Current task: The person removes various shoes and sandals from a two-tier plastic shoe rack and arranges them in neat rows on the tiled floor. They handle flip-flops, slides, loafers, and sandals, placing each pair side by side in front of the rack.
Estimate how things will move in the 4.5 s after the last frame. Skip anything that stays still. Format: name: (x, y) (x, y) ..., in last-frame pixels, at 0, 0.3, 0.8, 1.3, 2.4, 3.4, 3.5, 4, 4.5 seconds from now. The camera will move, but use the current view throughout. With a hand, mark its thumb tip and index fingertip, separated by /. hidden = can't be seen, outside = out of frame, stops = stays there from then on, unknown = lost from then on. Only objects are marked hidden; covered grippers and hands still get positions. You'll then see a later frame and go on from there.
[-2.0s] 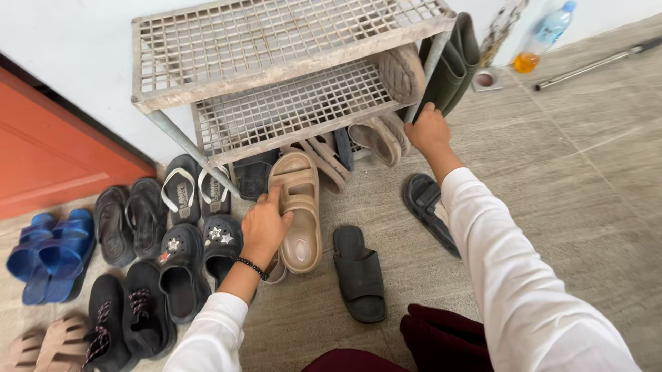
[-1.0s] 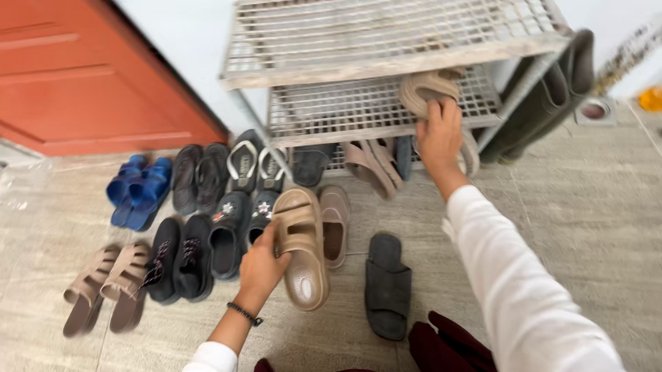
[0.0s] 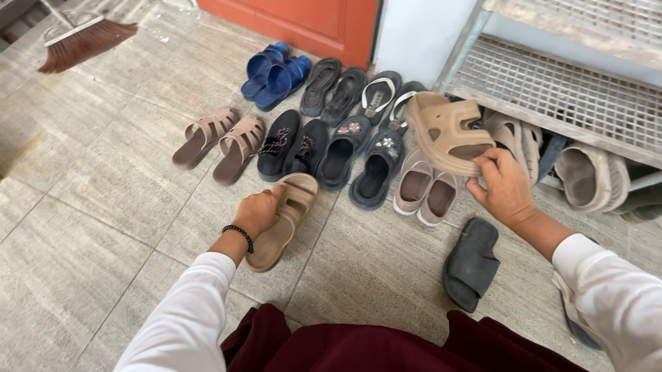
tan double-strap platform sandal: (282, 222) (247, 229) (240, 220) (240, 220) (240, 220) (240, 220) (240, 220) (233, 221) (140, 213)
tan double-strap platform sandal: (451, 134) (397, 167) (355, 201) (328, 222) (293, 234) (308, 234) (308, 235) (284, 234) (195, 223)
left hand: (275, 216)/(280, 186) (243, 211)/(250, 194) (303, 196)/(294, 176) (330, 213)/(318, 207) (278, 238)/(256, 220) (306, 225)/(282, 221) (307, 220)/(291, 220) (258, 218)/(259, 223) (174, 213)/(153, 213)
right hand: (472, 178)/(478, 159) (429, 206)/(426, 186) (400, 231)/(389, 214) (406, 224)/(381, 190) (434, 227)/(432, 219) (416, 240)/(414, 226) (419, 246)/(411, 229) (428, 237)/(423, 221) (399, 239)/(393, 224)

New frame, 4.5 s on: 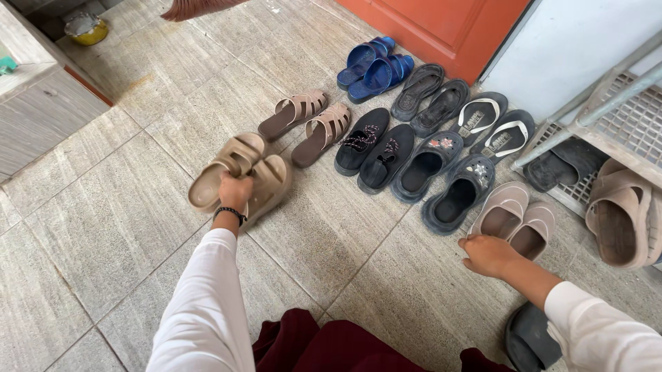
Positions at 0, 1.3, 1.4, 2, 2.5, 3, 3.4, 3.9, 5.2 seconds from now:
tan double-strap platform sandal: (225, 169) (208, 158) stops
tan double-strap platform sandal: (261, 190) (234, 184) stops
dusty pink cross-strap slide: (619, 215) (619, 215) (619, 215) (619, 215) (619, 215) (592, 196) (540, 228) (479, 233) (280, 204)
left hand: (248, 176)/(229, 171) (446, 215)/(452, 209) (460, 230)/(469, 221) (488, 262)/(497, 248) (418, 273)/(424, 255) (409, 281)/(411, 263) (467, 250)/(458, 237) (457, 231)/(439, 211) (357, 216)/(366, 200)
right hand: (465, 262)/(461, 244) (612, 364)/(615, 346) outside outside (590, 245)/(607, 258) (581, 223)/(571, 237) (559, 262)/(553, 281) (520, 294)/(542, 320) (527, 293)/(538, 296)

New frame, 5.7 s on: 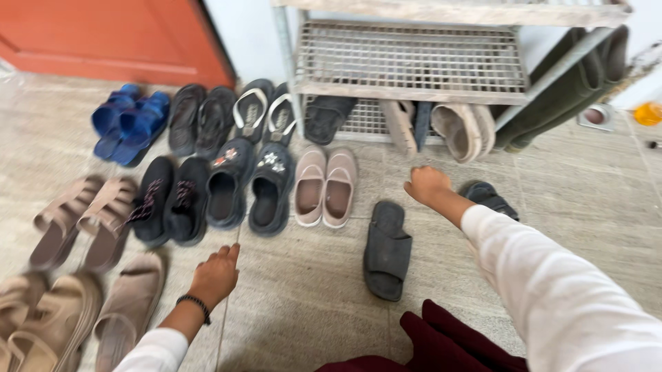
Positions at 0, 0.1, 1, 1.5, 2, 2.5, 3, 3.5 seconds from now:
dusty pink cross-strap slide: (398, 127) (398, 127) (391, 125) (358, 162) (291, 250) (206, 297) (170, 299) (153, 298)
left hand: (236, 271)/(235, 246) (241, 276)/(240, 249) (254, 285)/(253, 259) (258, 262)/(255, 235) (284, 255)/(270, 222) (212, 298)/(204, 296) (177, 300)/(156, 304) (194, 293)/(140, 300)
right hand: (407, 184)/(416, 179) (405, 171)/(416, 167) (396, 157)/(401, 149) (392, 201)/(392, 189) (349, 266)/(340, 254) (316, 286)/(302, 260) (345, 276)/(329, 247) (353, 273)/(337, 244)

